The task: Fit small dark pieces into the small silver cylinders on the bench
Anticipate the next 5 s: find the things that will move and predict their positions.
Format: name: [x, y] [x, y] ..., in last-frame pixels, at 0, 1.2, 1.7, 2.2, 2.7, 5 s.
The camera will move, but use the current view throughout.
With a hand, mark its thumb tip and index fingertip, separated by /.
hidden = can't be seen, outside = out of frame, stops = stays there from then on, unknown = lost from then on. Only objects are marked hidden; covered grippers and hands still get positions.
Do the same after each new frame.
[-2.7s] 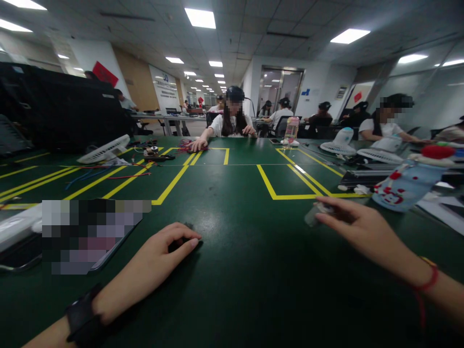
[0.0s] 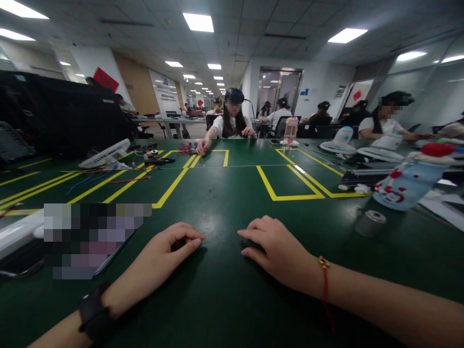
small silver cylinder: [370, 223] [366, 221] [251, 241] [254, 238] [279, 229] [359, 217]
small dark piece: hidden hidden [251, 233] [251, 220] [247, 248] hidden
left hand: [202, 240]/[205, 242] [199, 237]/[203, 240] [205, 239]/[208, 242] [250, 223]/[254, 224] [228, 239]/[234, 230] [200, 241]/[204, 245]
right hand: [246, 250]/[240, 239] [375, 215]/[375, 208] [257, 248]/[245, 224] [257, 253]/[253, 226] [282, 237]/[276, 213] [361, 217]/[362, 204]

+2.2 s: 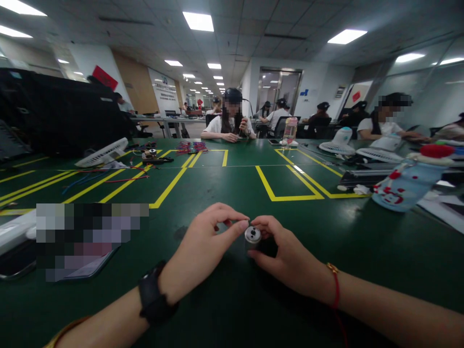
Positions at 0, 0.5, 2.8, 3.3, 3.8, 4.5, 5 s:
small silver cylinder: [252, 240] [277, 231] [358, 218] [247, 239] [254, 238] [358, 219] [362, 221]
small dark piece: [249, 221] [245, 249] hidden [249, 235] [241, 235] [241, 251] hidden
left hand: [248, 224]/[252, 225] [226, 240]/[232, 231] [198, 242]/[202, 246] [208, 236]/[214, 233] [240, 234]/[244, 235] [188, 235]/[195, 232] [193, 237]/[197, 238]
right hand: [256, 255]/[252, 227] [281, 238]/[274, 214] [360, 218]/[361, 205] [248, 255]/[246, 213] [258, 256]/[250, 234] [354, 223]/[355, 208] [240, 263]/[235, 255]

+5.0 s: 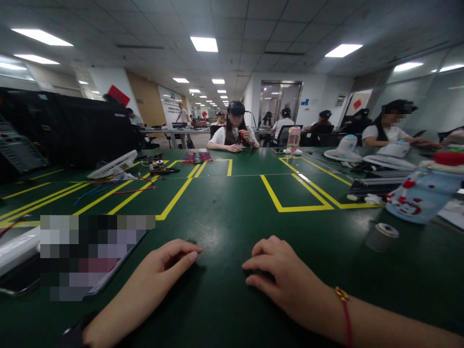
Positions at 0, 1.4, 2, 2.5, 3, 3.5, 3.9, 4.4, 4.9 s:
small silver cylinder: [381, 237] [375, 235] [254, 260] [266, 260] [326, 237] [385, 239] stops
small dark piece: hidden hidden [254, 252] [253, 266] [252, 267] [252, 267] [287, 240] [386, 220] [349, 228]
left hand: [199, 253]/[204, 253] [200, 254]/[205, 259] [238, 252]/[244, 246] [252, 266]/[258, 269] [202, 252]/[208, 243] [194, 252]/[198, 245] [192, 253]/[197, 247] [195, 255]/[198, 249] [195, 257]/[198, 250]
right hand: [249, 282]/[243, 273] [377, 232]/[377, 218] [254, 279]/[256, 240] [269, 276]/[262, 240] [324, 242]/[321, 219] [302, 258]/[293, 232] [294, 242]/[284, 238] [389, 222]/[388, 216] [392, 231]/[385, 213]

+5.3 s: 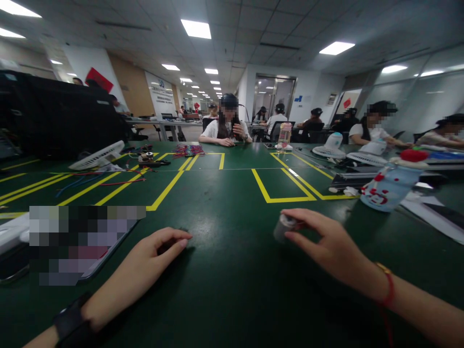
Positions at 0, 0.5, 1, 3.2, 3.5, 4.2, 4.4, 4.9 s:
small silver cylinder: [285, 227] [246, 237] [250, 240] [381, 224] [381, 224] [339, 217] [248, 246] [244, 246]
small dark piece: [294, 221] [246, 230] [234, 247] [388, 213] [390, 213] hidden hidden hidden
left hand: [189, 242]/[191, 238] [241, 233]/[248, 235] [233, 247]/[236, 249] [183, 248]/[188, 246] [183, 248]/[190, 246] [182, 250]/[190, 246] [180, 251]/[189, 247] [241, 230]/[248, 235]
right hand: [291, 233]/[284, 212] [246, 257]/[245, 220] [250, 257]/[245, 228] [389, 213]/[403, 215] [391, 214]/[404, 216] [342, 219]/[338, 201] [255, 252]/[243, 226] [244, 259]/[243, 237]

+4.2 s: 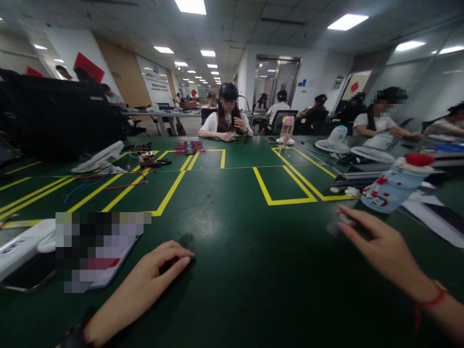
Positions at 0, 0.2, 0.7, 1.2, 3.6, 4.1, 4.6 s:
small silver cylinder: [339, 224] [252, 256] [247, 255] [262, 247] [353, 221] [300, 231] [240, 242]
left hand: [190, 258]/[197, 254] [188, 260]/[196, 255] [244, 243]/[251, 247] [236, 255]/[244, 246] [188, 252]/[196, 244] [189, 251]/[197, 245] [231, 251]/[239, 242]
right hand: [342, 227]/[339, 208] [258, 262]/[246, 237] [247, 268]/[246, 246] [266, 259]/[259, 237] unknown

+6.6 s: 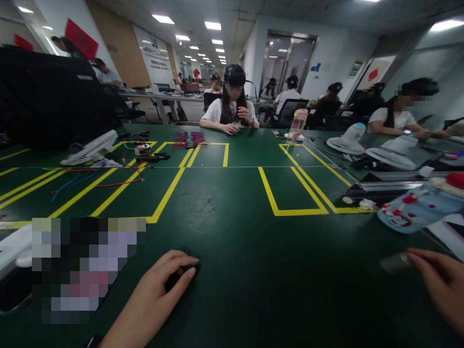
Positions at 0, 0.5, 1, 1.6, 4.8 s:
small silver cylinder: [395, 263] [395, 263] [324, 272] [250, 281] [327, 269]
left hand: [194, 271]/[201, 260] [192, 270]/[199, 260] [194, 271]/[200, 261] [247, 279]/[257, 278] [185, 280]/[189, 265]

